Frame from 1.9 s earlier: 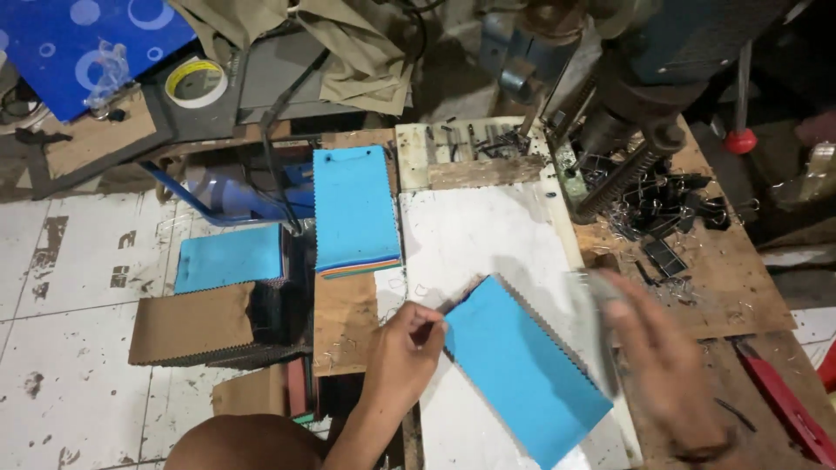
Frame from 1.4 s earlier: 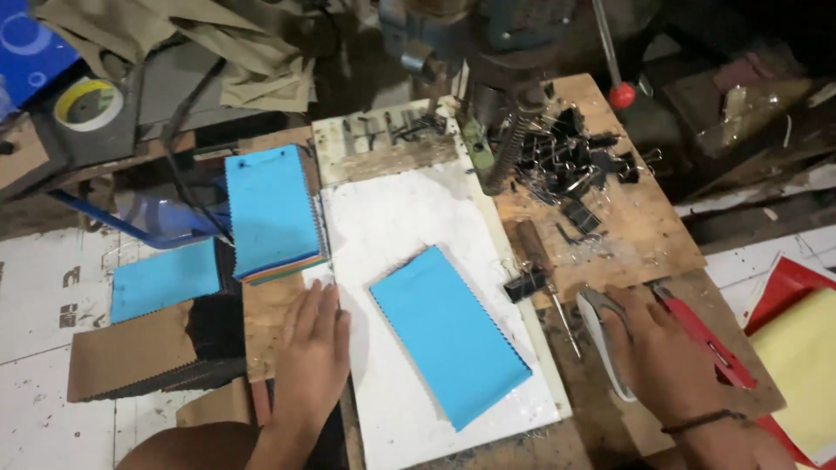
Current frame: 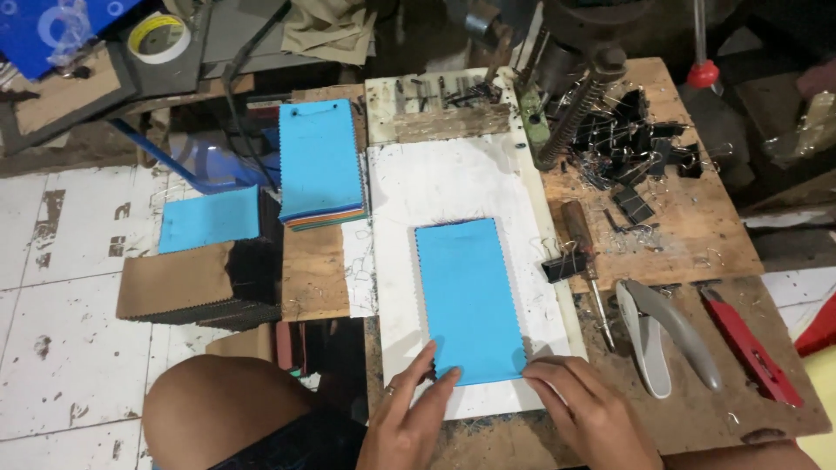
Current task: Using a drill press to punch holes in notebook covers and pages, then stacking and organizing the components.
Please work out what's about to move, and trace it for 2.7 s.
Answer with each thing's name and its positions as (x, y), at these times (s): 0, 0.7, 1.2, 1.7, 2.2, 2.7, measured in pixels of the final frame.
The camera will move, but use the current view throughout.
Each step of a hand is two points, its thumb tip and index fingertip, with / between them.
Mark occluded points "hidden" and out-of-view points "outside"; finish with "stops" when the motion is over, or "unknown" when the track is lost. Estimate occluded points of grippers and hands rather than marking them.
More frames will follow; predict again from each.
left hand: (441, 396)/(457, 369) (450, 398)/(448, 370) (448, 375)/(425, 325) (457, 245)/(435, 251) (440, 242)/(424, 218) (454, 385)/(459, 356)
right hand: (533, 387)/(527, 369) (527, 388)/(525, 368) (529, 387)/(521, 362) (528, 388)/(521, 369) (528, 386)/(521, 369) (527, 341)/(536, 323)

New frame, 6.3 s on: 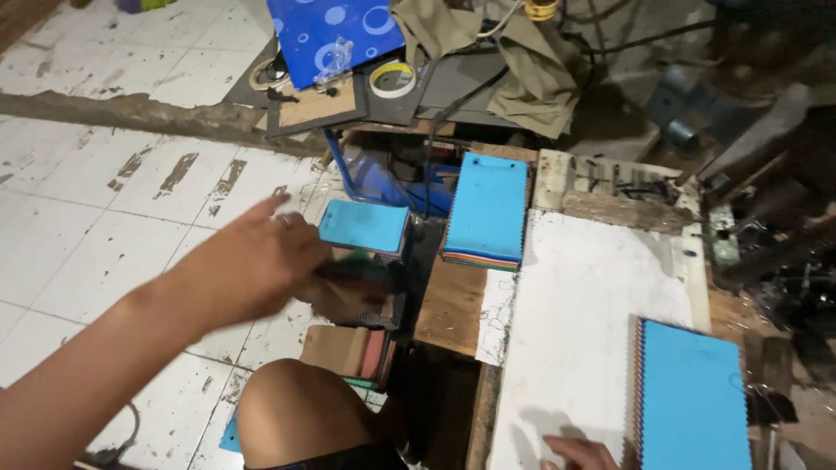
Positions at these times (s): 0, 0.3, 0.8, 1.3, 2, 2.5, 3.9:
brown-topped fabric swatch stack: (346, 287) (489, 442) (553, 397) (552, 374) (558, 376) (559, 381) (568, 401)
left hand: (297, 260)/(307, 266) (449, 433)/(459, 414) (586, 329)/(565, 330) (514, 465)/(519, 415) (511, 457)/(520, 443) (512, 465)/(518, 452) outside/(531, 456)
right hand: (545, 459)/(544, 436) outside/(544, 402) (596, 443)/(584, 419) outside/(581, 452) outside outside outside

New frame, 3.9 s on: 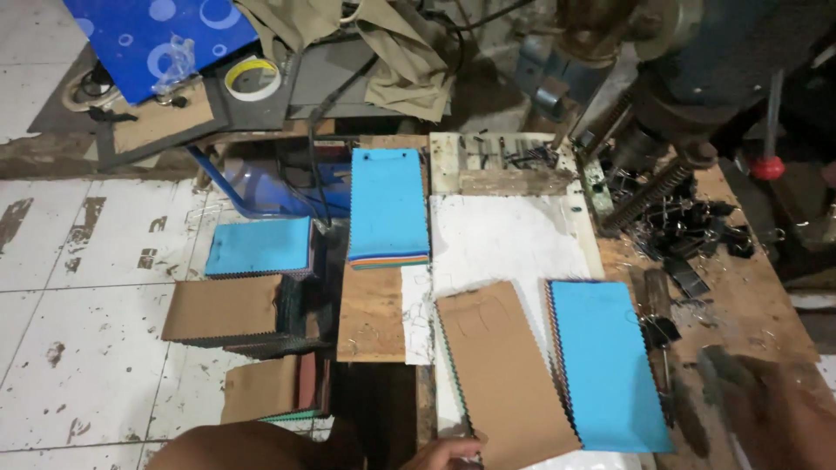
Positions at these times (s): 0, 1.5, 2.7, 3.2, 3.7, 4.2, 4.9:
brown-topped fabric swatch stack: (503, 376) (489, 361) (493, 363) (489, 367) (488, 365) (486, 368) (484, 356)
grey plier-style staple remover: (725, 398) (459, 338) (471, 348) (489, 362) (473, 342) (458, 333) (462, 331)
left hand: outside/(480, 443) (426, 307)/(437, 309) (429, 311)/(445, 301) (386, 288)/(392, 287) (436, 319)/(441, 304) (439, 314)/(436, 318) (435, 317)/(429, 319)
right hand: (716, 395)/(725, 353) (473, 358)/(462, 311) (498, 384)/(470, 327) (492, 379)/(492, 343) (478, 360)/(477, 315) (463, 345)/(461, 308) (469, 349)/(467, 313)

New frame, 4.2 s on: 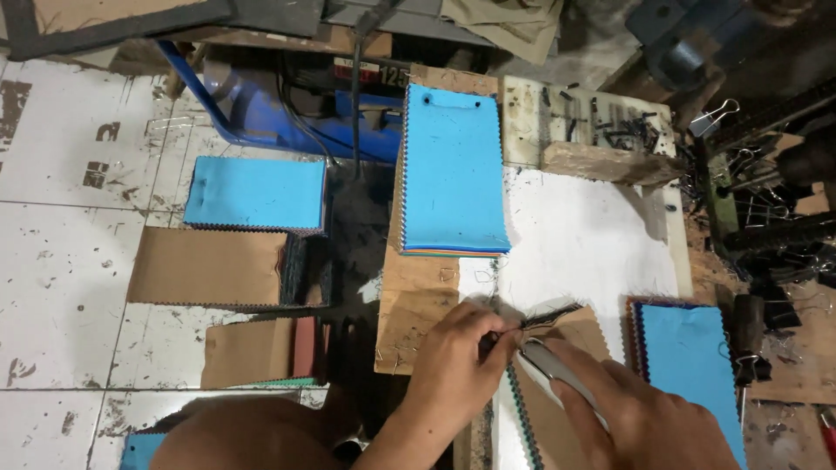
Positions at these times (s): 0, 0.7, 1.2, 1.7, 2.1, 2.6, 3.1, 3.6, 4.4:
brown-topped fabric swatch stack: (564, 402) (561, 385) (555, 377) (573, 373) (606, 387) (633, 392) (648, 393) outside outside
grey plier-style staple remover: (562, 379) (561, 372) (556, 371) (543, 376) (538, 367) (527, 370) (553, 376) (806, 451) outside
left hand: (516, 333)/(507, 334) (509, 334)/(499, 335) (510, 333)/(513, 324) (509, 332)/(512, 325) (509, 330)/(508, 331) (514, 332)/(511, 335) (509, 329)/(505, 333) (538, 360)/(528, 329) outside/(601, 453)
right hand: (555, 385)/(542, 326) (554, 385)/(545, 331) (556, 370)/(556, 347) (547, 402)/(532, 349) (539, 386)/(533, 322) (528, 400)/(533, 338) (552, 397)/(551, 336) outside outside

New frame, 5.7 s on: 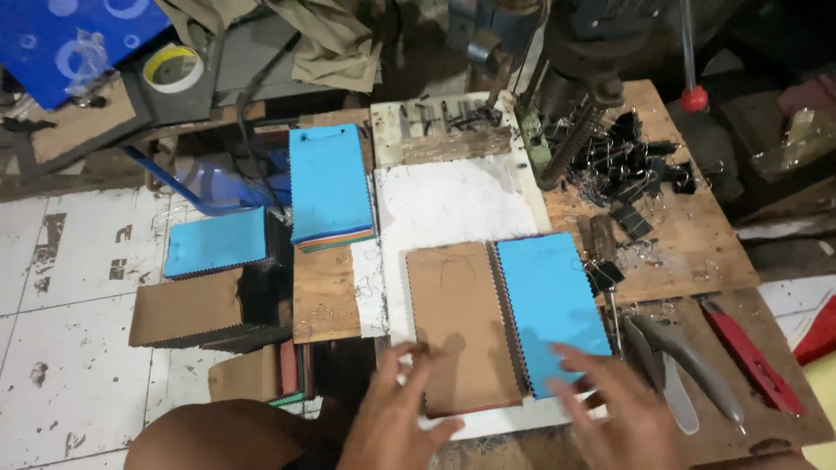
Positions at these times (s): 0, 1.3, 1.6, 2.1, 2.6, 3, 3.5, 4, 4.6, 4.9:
blue-topped fabric swatch stack: (553, 311) (551, 312) (557, 315) (567, 324) (485, 276) (459, 285) stops
left hand: (460, 426)/(443, 355) (561, 386)/(524, 350) (538, 356)/(511, 353) (561, 361)/(546, 352) (460, 316)/(447, 293) (432, 320)/(428, 315) (432, 324)/(424, 317) (433, 325)/(425, 320) (431, 303)/(407, 274) (426, 286)/(400, 253)
right hand: (548, 387)/(551, 341) (591, 319)/(596, 308) (592, 313)/(597, 307) (600, 317)/(602, 314) (518, 280)/(524, 267) (491, 289)/(502, 277) (488, 295)/(500, 278) (491, 297)/(499, 279) (491, 306)/(503, 281) (499, 265)/(503, 239)

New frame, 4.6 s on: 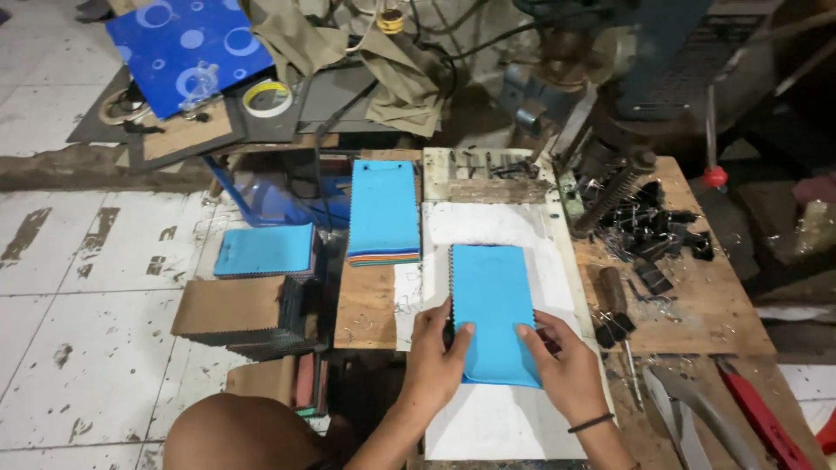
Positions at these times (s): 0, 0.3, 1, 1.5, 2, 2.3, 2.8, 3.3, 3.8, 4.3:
left hand: (467, 324)/(444, 297) (469, 304)/(444, 275) (477, 265)/(449, 253) (478, 377)/(473, 340) (470, 389)/(476, 366) (471, 391)/(474, 365) (466, 401)/(463, 391) (469, 393)/(471, 371) (465, 390)/(473, 374) (469, 397)/(479, 376)
right hand: (522, 333)/(532, 315) (535, 295)/(537, 276) (548, 259)/(534, 252) (538, 362)/(534, 329) (540, 384)/(530, 360) (540, 387)/(530, 362) (507, 384)/(503, 361) (507, 383)/(499, 361) (506, 377)/(500, 362) (506, 375)/(502, 364)

